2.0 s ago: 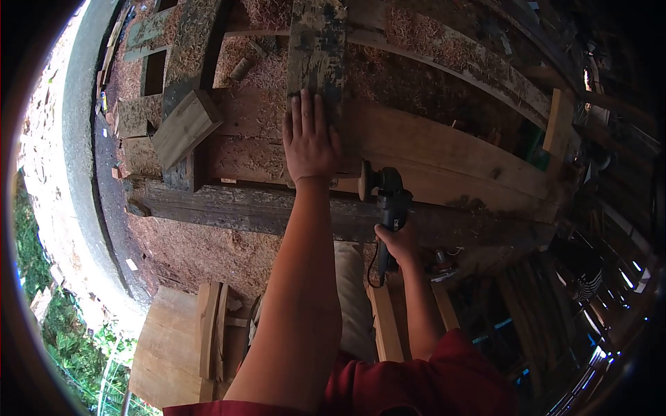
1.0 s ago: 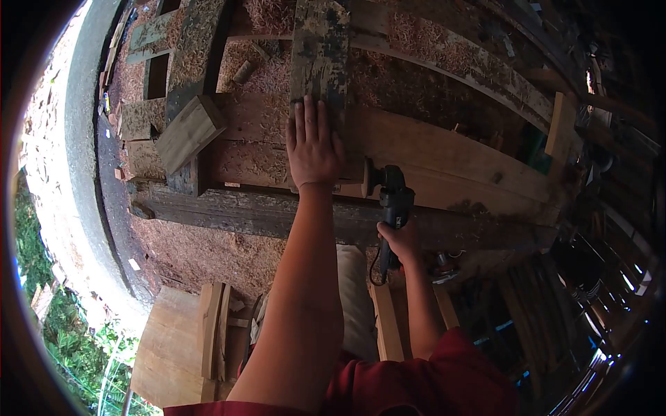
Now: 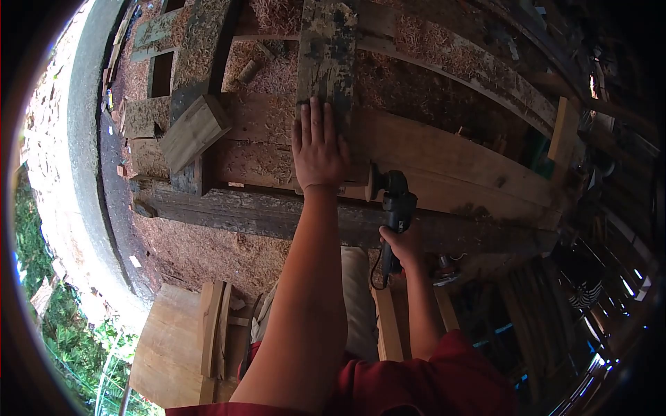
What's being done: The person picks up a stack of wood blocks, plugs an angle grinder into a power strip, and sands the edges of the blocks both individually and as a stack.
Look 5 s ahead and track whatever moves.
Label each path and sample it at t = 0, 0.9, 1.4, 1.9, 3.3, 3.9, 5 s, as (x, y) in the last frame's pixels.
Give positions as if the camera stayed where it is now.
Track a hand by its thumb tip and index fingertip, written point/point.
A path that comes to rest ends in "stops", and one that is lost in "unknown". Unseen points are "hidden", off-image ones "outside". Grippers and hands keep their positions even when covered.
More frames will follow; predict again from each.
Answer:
black angle grinder: (396, 211) (401, 193) (402, 185) (403, 174) (400, 182) (400, 189) (399, 203)
right hand: (382, 228)/(392, 216) (384, 210)/(394, 197) (385, 202)/(393, 189) (386, 190)/(393, 178) (384, 197)/(392, 183) (383, 204)/(392, 190) (383, 221)/(393, 208)

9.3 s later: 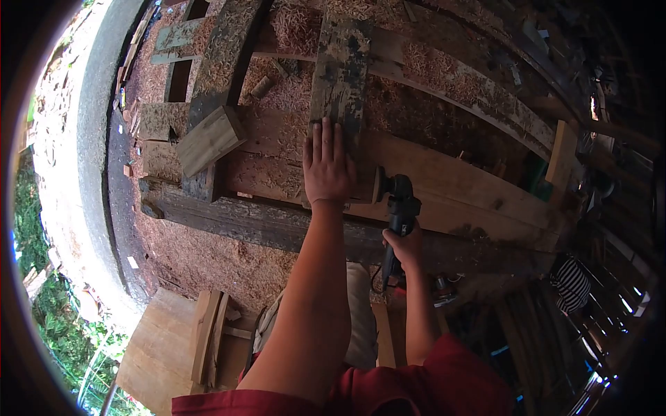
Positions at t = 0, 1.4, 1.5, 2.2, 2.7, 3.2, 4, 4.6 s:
black angle grinder: (402, 214) (420, 286) (421, 286) (369, 228) (366, 221) (374, 219) (354, 205) (369, 187)
cracked wood block: hidden (333, 190) (332, 193) (321, 195) stops
right hand: (385, 230)/(395, 218) (410, 300)/(411, 278) (408, 301)/(413, 279) (377, 256)/(388, 232) (373, 247)/(383, 227) (381, 245)/(391, 230) (365, 233)/(376, 220) (376, 216)/(389, 202)

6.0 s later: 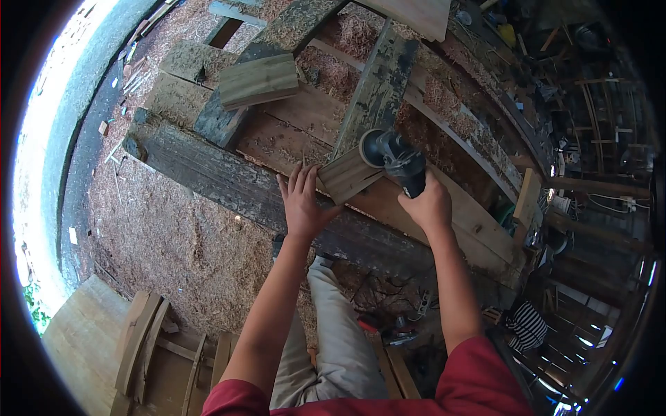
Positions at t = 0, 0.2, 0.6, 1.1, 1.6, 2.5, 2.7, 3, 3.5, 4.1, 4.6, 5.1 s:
black angle grinder: (403, 165) (410, 181) (433, 204) (442, 221) (447, 228) (410, 203) (400, 202) (395, 197) (390, 196) (412, 183) (387, 183) (392, 180)
cracked wood block: hidden (353, 171) (354, 170) (367, 175) (375, 166) (357, 165) stops
right hand: (405, 193)/(418, 178) (410, 209)/(423, 194) (426, 233)/(441, 218) (432, 245)/(448, 228) (437, 251)/(453, 235) (409, 230)/(423, 215) (400, 229)/(415, 213) (398, 224)/(411, 209) (393, 221)/(407, 205) (410, 211)/(424, 197) (391, 209)/(404, 193) (393, 207)/(407, 193)

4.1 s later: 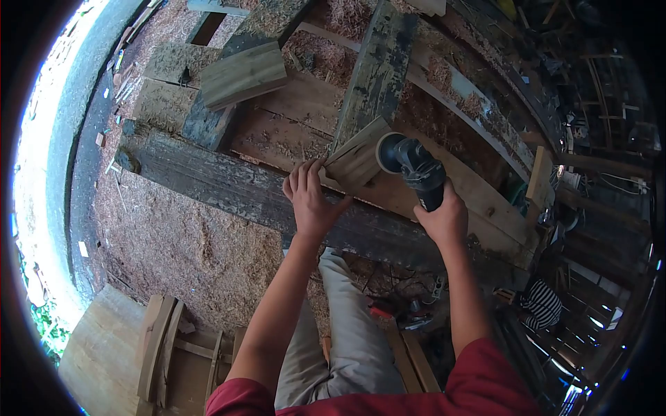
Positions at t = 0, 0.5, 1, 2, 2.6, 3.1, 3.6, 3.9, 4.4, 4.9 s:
black angle grinder: (420, 173) (393, 174) (399, 170) (414, 155) (416, 150) (415, 173) (470, 192) (465, 226) (461, 233) (472, 228)
cracked wood block: (361, 156) (361, 157) (361, 158) (361, 160) (361, 161) (363, 159) (371, 159) (374, 155) (366, 155) (409, 167)
left hand: (347, 194)/(323, 160) (347, 197)/(323, 161) (348, 197)/(322, 160) (348, 197)/(321, 162) (347, 198)/(323, 162) (348, 197)/(323, 162) (365, 203)/(344, 150) (371, 195)/(368, 143) (350, 177)/(329, 159) (393, 178)/(397, 164)
right hand: (420, 203)/(435, 186) (399, 203)/(413, 185) (402, 200)/(416, 184) (417, 186)/(430, 170) (417, 183)/(430, 166) (418, 201)/(431, 184) (455, 217)/(470, 203) (451, 247)/(462, 238) (448, 253)/(457, 244) (454, 249)/(461, 240)

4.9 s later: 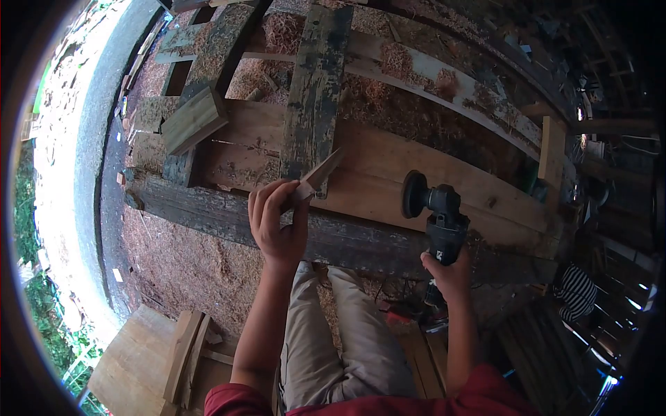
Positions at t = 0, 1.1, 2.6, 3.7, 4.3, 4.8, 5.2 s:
black angle grinder: (445, 229) (425, 244) (407, 226) (391, 218) (395, 203) stops
cracked wood block: (314, 179) (315, 183) (329, 169) stops
left hand: (301, 193)/(293, 181) (307, 183)/(300, 182) (331, 141)/(318, 115) (332, 135)/(317, 107) (333, 136)/(319, 109) unknown
right hand: (423, 256)/(434, 244) (406, 268)/(413, 260) (395, 239)/(397, 230) (379, 233)/(383, 223) (382, 219)/(384, 211) stops

